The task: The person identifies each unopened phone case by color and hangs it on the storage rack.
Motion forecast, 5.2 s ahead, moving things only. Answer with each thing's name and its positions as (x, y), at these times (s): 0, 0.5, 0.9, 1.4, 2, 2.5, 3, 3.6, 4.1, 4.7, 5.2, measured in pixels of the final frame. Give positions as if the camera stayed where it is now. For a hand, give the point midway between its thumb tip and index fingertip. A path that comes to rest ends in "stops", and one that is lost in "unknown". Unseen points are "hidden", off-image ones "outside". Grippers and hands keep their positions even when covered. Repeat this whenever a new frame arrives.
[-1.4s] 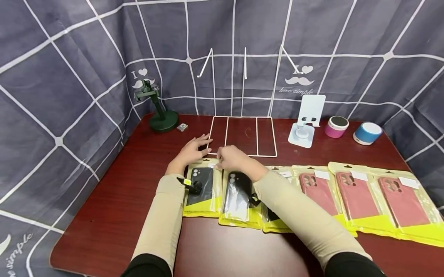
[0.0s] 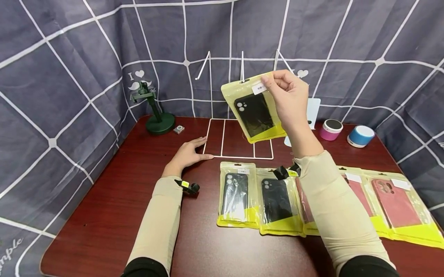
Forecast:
black phone case in yellow pouch: (254, 110) (253, 109) (246, 94) (243, 92) stops
black phone case in yellow pouch: (237, 195) (237, 195) (237, 195) (237, 195) (237, 195) (237, 195) (237, 195) (237, 194) (237, 190) (237, 179) (239, 169)
right hand: (266, 78) (261, 76) (258, 68) (258, 67) (272, 91) (244, 162) (248, 169) (249, 168) (249, 163) (251, 152) (256, 144)

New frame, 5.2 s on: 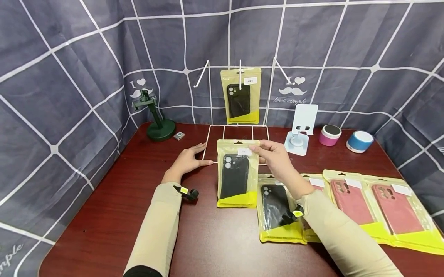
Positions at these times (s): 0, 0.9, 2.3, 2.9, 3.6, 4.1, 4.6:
black phone case in yellow pouch: (237, 174) (241, 133) (243, 123) (240, 109) (240, 102) stops
right hand: (254, 149) (258, 106) (258, 92) (257, 86) (257, 82) (260, 86) (268, 105)

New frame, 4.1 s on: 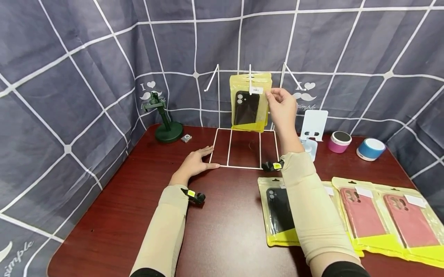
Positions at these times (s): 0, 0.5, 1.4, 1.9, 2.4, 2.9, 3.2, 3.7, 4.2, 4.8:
black phone case in yellow pouch: (282, 211) (282, 211) (282, 211) (282, 211) (282, 211) (284, 213) (283, 213) (283, 211) (283, 207) (282, 197)
right hand: (270, 91) (277, 110) (285, 164) (289, 180) (289, 183) (291, 185) (292, 186) (294, 183) (293, 177) (298, 168)

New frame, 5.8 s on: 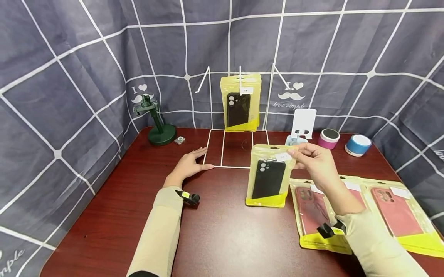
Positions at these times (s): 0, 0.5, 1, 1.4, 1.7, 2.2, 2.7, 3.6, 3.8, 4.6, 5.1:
black phone case in yellow pouch: (269, 177) (262, 161) (248, 145) (240, 131) (239, 125) (240, 120) (241, 113) stops
right hand: (291, 151) (284, 136) (267, 118) (258, 104) (257, 99) (257, 96) (257, 90) (262, 91) (265, 97) (287, 129) (310, 168)

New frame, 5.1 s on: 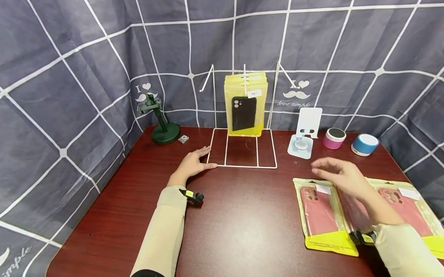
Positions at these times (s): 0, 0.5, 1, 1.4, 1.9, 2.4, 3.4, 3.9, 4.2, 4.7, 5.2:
pink phone case in yellow pouch: (321, 213) (321, 213) (321, 213) (321, 213) (316, 211) (313, 210) (316, 196) (295, 166) (291, 129) (296, 123) (289, 105)
right hand: (316, 168) (322, 183) (322, 184) (325, 184) (327, 182) (325, 180) (335, 166) (316, 137) (315, 98) (322, 88) (314, 81)

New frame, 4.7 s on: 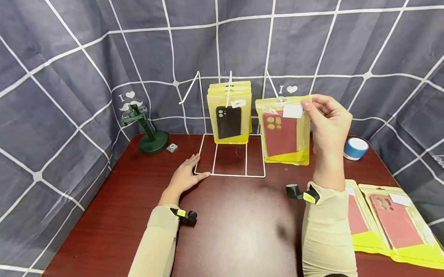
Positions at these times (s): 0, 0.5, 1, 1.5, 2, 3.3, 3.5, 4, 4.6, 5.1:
pink phone case in yellow pouch: (283, 132) (277, 113) (271, 112) stops
pink phone case in yellow pouch: (353, 214) (353, 214) (353, 214) (353, 214) (353, 214) (326, 219) (320, 218) (321, 220) (320, 207) (310, 188)
right hand: (308, 99) (301, 89) (298, 90) (303, 90) (304, 105) (323, 189) (316, 193) (315, 193) (316, 180) (315, 165)

